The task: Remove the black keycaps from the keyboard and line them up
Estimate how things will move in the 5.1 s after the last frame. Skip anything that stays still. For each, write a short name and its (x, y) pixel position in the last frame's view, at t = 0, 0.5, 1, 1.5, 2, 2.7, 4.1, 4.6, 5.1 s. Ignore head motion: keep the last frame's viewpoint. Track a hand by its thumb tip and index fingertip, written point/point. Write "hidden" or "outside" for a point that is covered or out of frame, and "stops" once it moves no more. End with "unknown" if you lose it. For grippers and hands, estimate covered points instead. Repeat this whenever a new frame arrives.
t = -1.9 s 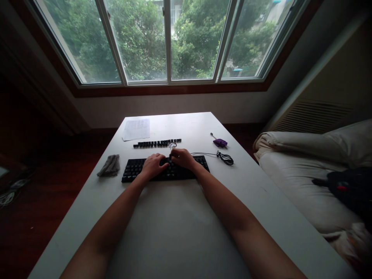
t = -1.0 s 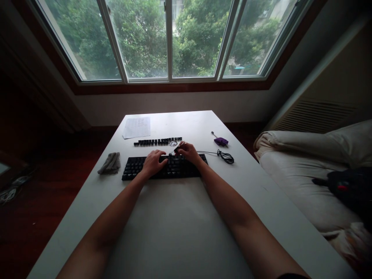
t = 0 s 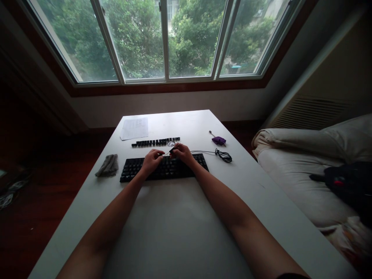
black keycap: (161, 153) (161, 144) (168, 141) (168, 142) (168, 142) hidden hidden hidden hidden
left hand: (162, 157)/(164, 154) (161, 148)/(163, 144) (169, 143)/(171, 140) (169, 144)/(171, 142) (170, 144)/(170, 142) (166, 146)/(168, 144) (169, 160)/(170, 158) (170, 163)/(175, 164) (170, 164)/(175, 164)
right hand: (173, 151)/(175, 149) (175, 149)/(176, 148) (176, 148)/(176, 148) (175, 149)/(175, 148) (175, 149)/(175, 148) (175, 148)/(175, 147) (178, 143)/(178, 145) (178, 145)/(180, 146) (175, 146)/(178, 147)

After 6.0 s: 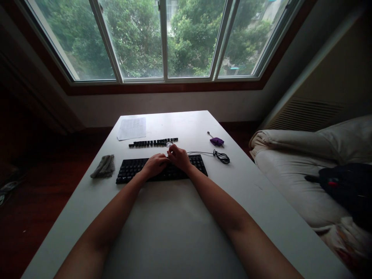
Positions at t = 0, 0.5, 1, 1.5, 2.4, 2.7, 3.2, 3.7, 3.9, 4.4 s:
right hand: (169, 153)/(170, 153) (169, 152)/(170, 153) (175, 146)/(176, 147) (175, 145)/(177, 147) (176, 143)/(178, 144) (170, 151)/(171, 150) (168, 152)/(169, 152) (170, 148)/(173, 149) (168, 150)/(171, 150) (168, 152)/(169, 152)

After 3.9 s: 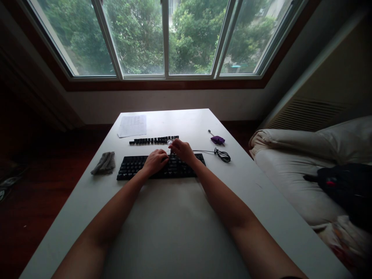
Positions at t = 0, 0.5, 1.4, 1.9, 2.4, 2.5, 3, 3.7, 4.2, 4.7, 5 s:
right hand: (170, 148)/(173, 148) (169, 149)/(171, 150) (175, 143)/(176, 145) (175, 143)/(176, 145) (171, 147)/(173, 148) (170, 149)/(172, 149) (172, 155)/(174, 153) (170, 159)/(172, 160) (170, 157)/(172, 158) (174, 152)/(173, 151) (171, 151)/(172, 152)

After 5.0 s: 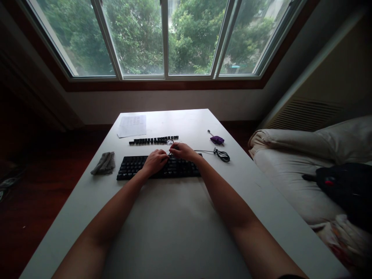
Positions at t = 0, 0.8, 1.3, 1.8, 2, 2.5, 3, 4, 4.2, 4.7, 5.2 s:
right hand: (171, 151)/(171, 152) (174, 142)/(173, 148) (174, 143)/(173, 150) (173, 145)/(172, 151) (170, 151)/(170, 155) (169, 159)/(169, 158) (170, 158)/(171, 157) (178, 150)/(175, 151) (176, 151)/(174, 151) (172, 152)/(170, 153) (175, 150)/(173, 151)

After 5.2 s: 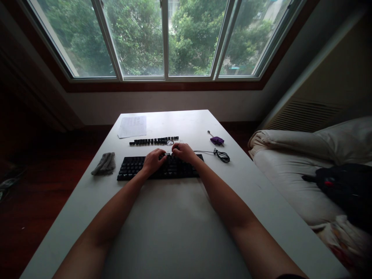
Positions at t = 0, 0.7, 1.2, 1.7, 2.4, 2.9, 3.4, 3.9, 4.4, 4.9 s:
black keycap puller: (174, 150) (171, 152) (171, 149) (174, 142) (172, 142) (172, 142) (171, 141) (170, 142) (168, 142) (166, 142)
black keycap: (172, 154) (167, 153) (167, 150) (173, 141) (171, 141) (171, 141) (170, 141) (169, 141) (166, 142) hidden
right hand: (175, 151)/(173, 151) (171, 155)/(169, 151) (171, 152)/(170, 148) (173, 143)/(173, 140) (171, 143)/(172, 140) (171, 143)/(171, 140) (170, 143)/(170, 139) (171, 143)/(170, 140) (167, 144)/(167, 140) (165, 143)/(165, 141)

